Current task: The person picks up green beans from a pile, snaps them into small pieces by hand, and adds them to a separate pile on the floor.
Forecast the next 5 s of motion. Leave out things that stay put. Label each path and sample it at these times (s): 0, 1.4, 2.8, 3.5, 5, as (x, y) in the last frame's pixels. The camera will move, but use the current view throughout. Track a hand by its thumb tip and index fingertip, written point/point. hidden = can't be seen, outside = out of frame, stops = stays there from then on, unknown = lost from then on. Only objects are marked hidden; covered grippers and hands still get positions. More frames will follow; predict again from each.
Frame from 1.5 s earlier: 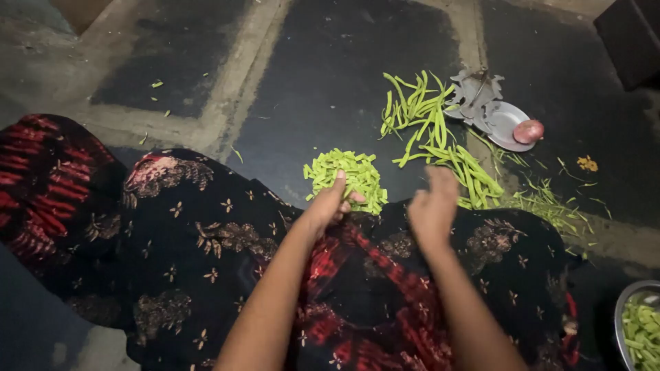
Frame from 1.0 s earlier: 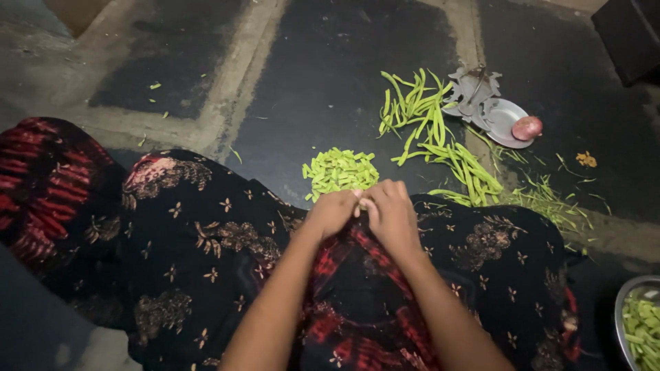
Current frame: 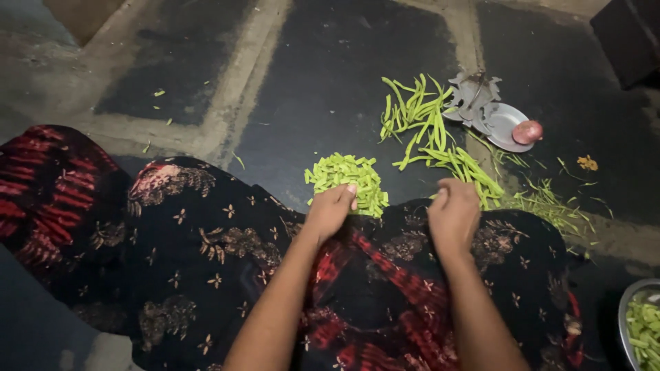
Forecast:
green bean: (350, 196) (358, 195) (345, 196) (337, 193) (362, 210)
left hand: (353, 187)/(352, 205) (355, 184)/(357, 199) (343, 181)/(351, 200) (332, 174)/(346, 200) (359, 199)/(356, 196)
right hand: (444, 195)/(443, 180) (369, 190)/(364, 190) (350, 195)/(356, 193) (449, 165)/(446, 163) (369, 204)/(368, 201)

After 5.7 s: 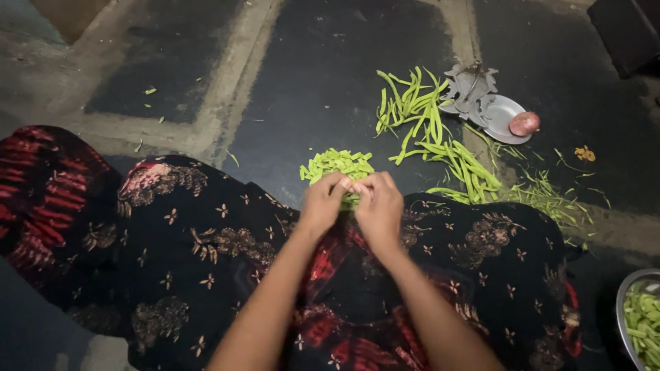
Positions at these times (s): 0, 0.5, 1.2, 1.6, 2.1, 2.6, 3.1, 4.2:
green bean: (350, 194) (342, 183) (344, 185) (346, 184) (341, 191) (339, 188) (343, 201) (345, 198)
left hand: (346, 182)/(348, 186) (335, 173)/(342, 178) (339, 176)/(345, 185) (345, 180)/(351, 188) (339, 180)/(336, 182) (333, 179)/(339, 188) (340, 187)/(347, 189) (348, 174)/(351, 193)
right hand: (360, 186)/(360, 186) (353, 165)/(348, 166) (352, 180)/(353, 174) (354, 183)/(352, 177) (340, 197)/(344, 193) (474, 177)/(482, 173) (350, 203)/(343, 190) (382, 173)/(379, 168)

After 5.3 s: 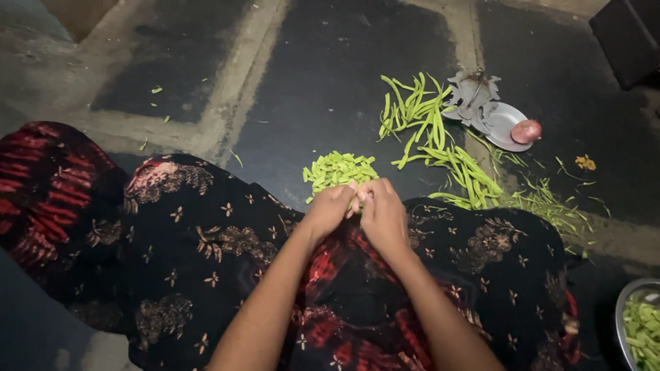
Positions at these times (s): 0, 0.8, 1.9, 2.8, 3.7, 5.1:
green bean: (356, 201) (354, 199) (365, 192) (321, 169) (215, 143) (215, 143)
left hand: (354, 185)/(356, 208) (356, 180)/(348, 214) (361, 183)/(360, 202) (325, 167)/(326, 180) (292, 134)/(296, 139) (356, 197)/(357, 204)
right hand: (366, 194)/(367, 192) (438, 187)/(445, 169) (375, 187)/(368, 189) (419, 186)/(421, 178) (451, 183)/(450, 163) (376, 204)/(371, 199)

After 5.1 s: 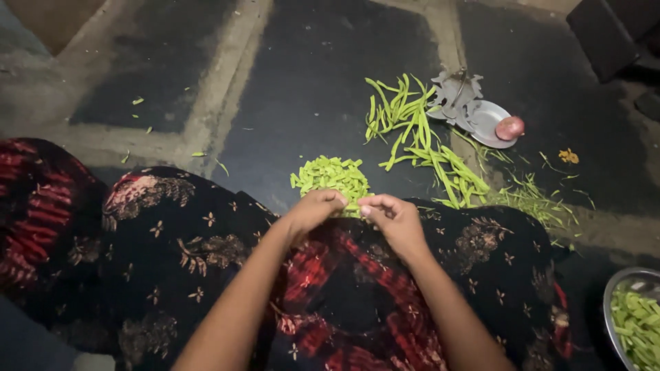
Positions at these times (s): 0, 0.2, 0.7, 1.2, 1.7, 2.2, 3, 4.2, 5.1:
green bean: (353, 207) (352, 207) (358, 208) (355, 216) (341, 216) (342, 214) (346, 210) (332, 211) (334, 199)
left hand: (344, 202)/(346, 208) (347, 206)/(349, 209) (354, 212)/(354, 203) (349, 218)/(342, 220) (349, 218)/(342, 214) (348, 211)/(345, 207) (343, 202)/(347, 216) (341, 188)/(339, 211) (327, 174)/(346, 209)
right hand: (364, 209)/(359, 204) (364, 205)/(361, 204) (366, 208)/(366, 209) (357, 215)/(362, 220) (344, 213)/(344, 213) (486, 188)/(494, 164) (353, 209)/(352, 201) (352, 197)/(352, 192) (443, 185)/(469, 182)

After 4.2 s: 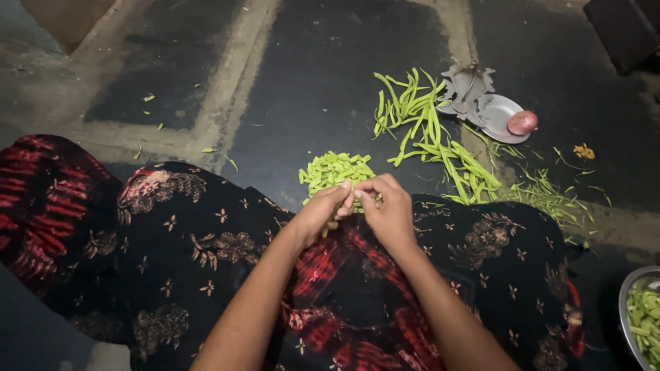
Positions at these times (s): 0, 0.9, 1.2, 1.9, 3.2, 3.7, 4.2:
green bean: (339, 205) (341, 194) (345, 197) (353, 203) (356, 200) (359, 204) (365, 206)
left hand: (348, 183)/(346, 206) (334, 169)/(353, 203) (336, 167)/(357, 205) (354, 190)/(351, 210) (353, 187)/(358, 207) (355, 201)/(356, 214) (355, 205)/(354, 214)
right hand: (359, 191)/(359, 186) (452, 179)/(479, 175) (382, 192)/(381, 171) (359, 201)/(360, 198) (359, 198)/(364, 194) (365, 202)/(367, 188) (364, 209)/(365, 202)

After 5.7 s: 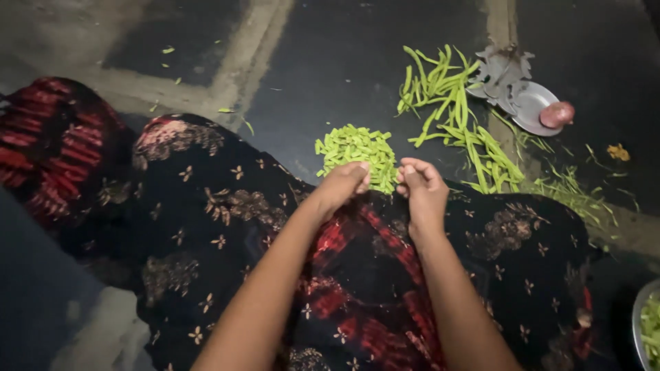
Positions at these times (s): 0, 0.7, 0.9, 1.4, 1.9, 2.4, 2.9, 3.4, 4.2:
green bean: (369, 179) (365, 181) (364, 179) (367, 175) (366, 171) (370, 172) (356, 164) (360, 173) (374, 174)
left hand: (366, 167)/(366, 183) (358, 157)/(361, 174) (361, 159)/(363, 176) (361, 155)/(364, 172) (361, 156)/(364, 173) (370, 159)/(366, 181) (353, 148)/(364, 165) (358, 154)/(366, 181) (368, 162)/(372, 182)
right hand: (406, 169)/(403, 160) (374, 179)/(367, 176) (374, 179)/(364, 177) (375, 176)/(369, 172) (388, 171)/(390, 158) (374, 173)/(378, 173) (463, 156)/(494, 139) (363, 186)/(360, 175) (384, 168)/(377, 166)

